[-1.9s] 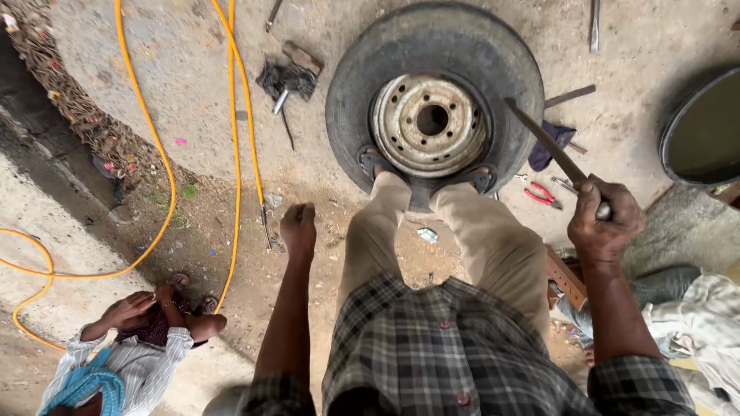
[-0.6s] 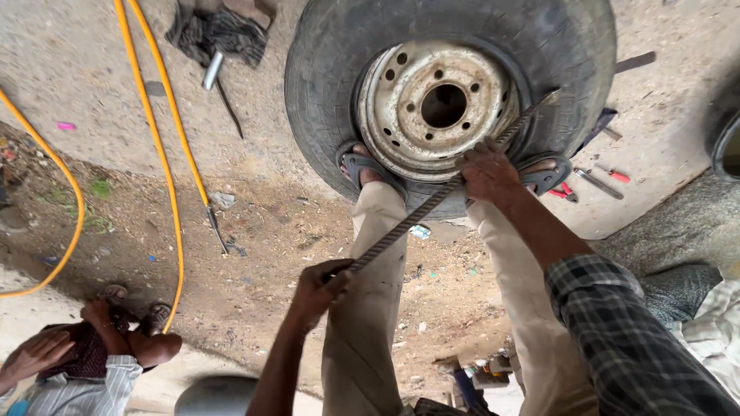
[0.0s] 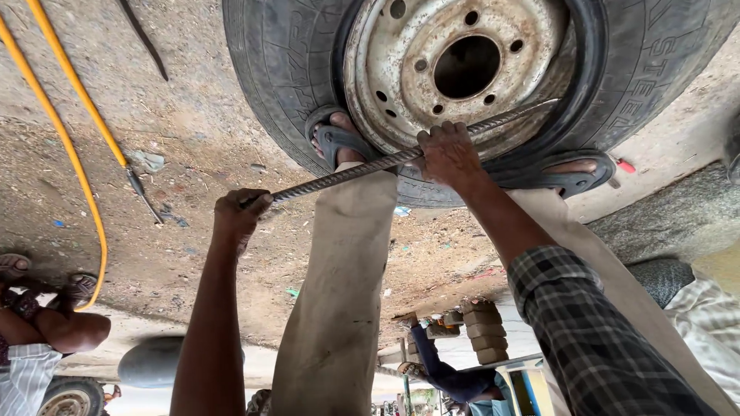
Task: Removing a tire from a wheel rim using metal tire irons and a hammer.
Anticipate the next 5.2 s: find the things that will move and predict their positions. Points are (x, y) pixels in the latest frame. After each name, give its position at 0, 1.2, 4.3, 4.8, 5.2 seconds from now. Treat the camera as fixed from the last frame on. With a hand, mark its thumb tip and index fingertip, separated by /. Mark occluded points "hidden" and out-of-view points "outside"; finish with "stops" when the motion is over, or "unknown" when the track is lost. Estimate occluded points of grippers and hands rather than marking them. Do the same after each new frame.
long ribbed steel tire iron: (395, 158) (617, 279) hidden outside outside
left hand: (271, 199)/(267, 197) outside (409, 259)/(360, 247) (403, 267)/(353, 253) (417, 290)/(365, 276)
right hand: (412, 164)/(428, 141) (537, 381)/(518, 355) unknown

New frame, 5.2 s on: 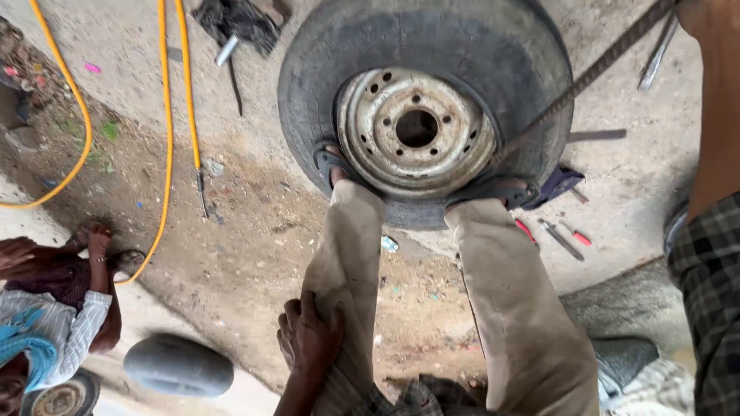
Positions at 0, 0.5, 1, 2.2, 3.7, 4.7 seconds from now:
long ribbed steel tire iron: (617, 159) (605, 249) (569, 280) (542, 249) (434, 281) (376, 230)
left hand: (339, 310)/(308, 295) (324, 312)/(304, 294) (298, 303)/(291, 289) (256, 268)/(259, 256) (356, 316)/(371, 303) (305, 270)/(305, 272)

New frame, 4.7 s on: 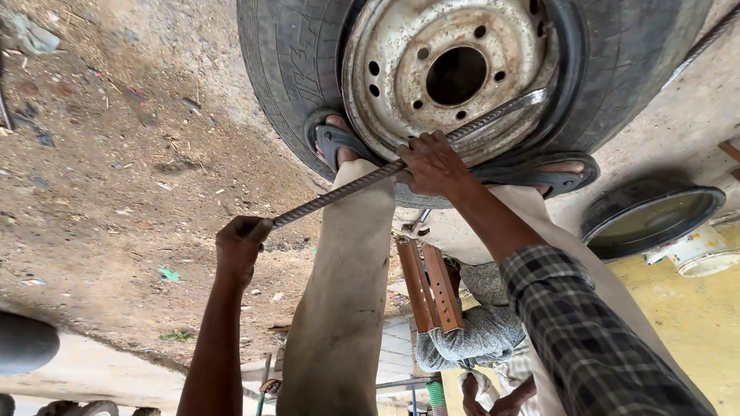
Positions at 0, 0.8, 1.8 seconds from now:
long ribbed steel tire iron: (391, 169) (396, 171) outside
black tire on rusty white rim: (458, 69) (458, 69) outside
left hand: (270, 220)/(268, 223) (280, 216)/(276, 223) outside
right hand: (396, 181)/(405, 152) (391, 186)/(393, 162) outside

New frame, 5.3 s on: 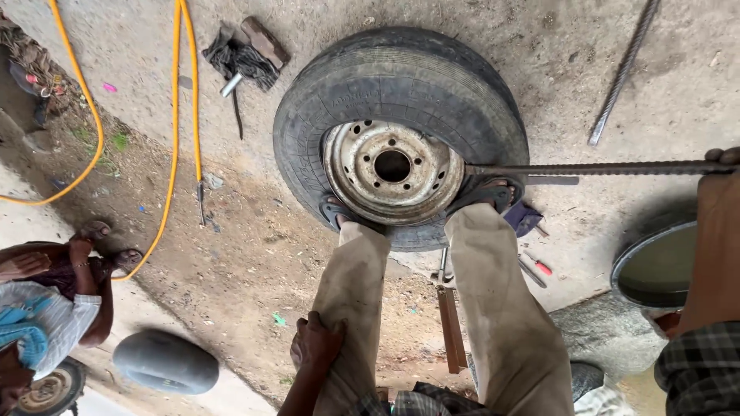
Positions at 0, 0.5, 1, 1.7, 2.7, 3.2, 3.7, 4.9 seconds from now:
long ribbed steel tire iron: hidden hidden hidden (375, 335) (405, 284) (428, 276) (401, 258) (456, 284)
left hand: (346, 323)/(319, 317) (346, 336)/(320, 329) (351, 347)/(326, 335) (313, 356)/(303, 339) (273, 374)/(275, 376) (239, 378)/(245, 371) (262, 394)/(270, 392) (241, 361)/(244, 354)

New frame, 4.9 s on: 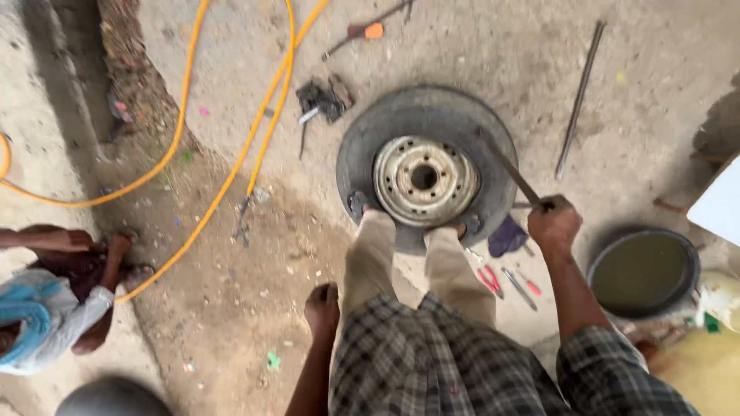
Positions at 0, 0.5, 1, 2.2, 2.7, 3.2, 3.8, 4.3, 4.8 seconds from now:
long ribbed steel tire iron: (511, 169) (520, 146) (526, 151) (542, 146) (549, 177) (546, 174) (545, 170) (527, 187) (474, 216)
left hand: (331, 280)/(329, 281) (330, 214)/(328, 215) (310, 230)/(309, 230) (341, 163)/(339, 164) (360, 127)/(356, 129) (351, 74)/(349, 76) (389, 116)/(385, 117) (347, 204)/(328, 192) (424, 181)/(440, 165)
right hand: (544, 197)/(544, 195) (546, 196)/(550, 195) (544, 198)/(547, 197) (551, 199)/(554, 198) (549, 229)/(551, 227) (546, 221)/(549, 221) (536, 219)/(538, 215) (510, 239)/(505, 233) (469, 276)/(470, 267)

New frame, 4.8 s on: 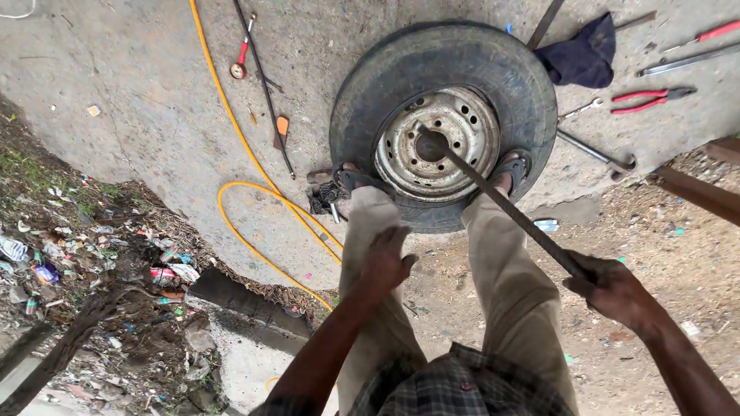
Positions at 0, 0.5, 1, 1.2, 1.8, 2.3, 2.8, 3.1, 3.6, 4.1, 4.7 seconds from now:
long ribbed steel tire iron: (503, 202) (484, 216) (482, 204) (479, 200) (447, 210) (414, 211) (382, 205) (363, 200) (351, 192) (317, 191) (286, 202)
black tire on rusty white rim: (437, 136) (437, 136) (437, 136) (437, 136) (432, 142) (369, 116) (325, 109) (303, 107) (297, 107) (237, 128) (226, 160)
left hand: (414, 260)/(407, 231) (443, 206)/(444, 194) (441, 197)/(441, 185) (442, 196)/(440, 185) (520, 268)/(535, 246) (471, 309)/(471, 292) (410, 294)/(416, 288) (375, 279)/(387, 266) (371, 261)/(372, 266) (359, 241)/(343, 242) (317, 251)/(314, 250)
right hand: (563, 280)/(562, 254) (561, 264)/(555, 252) (555, 230)/(553, 224) (557, 228)/(556, 224) (526, 265)/(543, 261) (455, 287)/(465, 254) (407, 260)/(417, 266) (376, 247)/(379, 248) (357, 238)/(352, 235) unknown

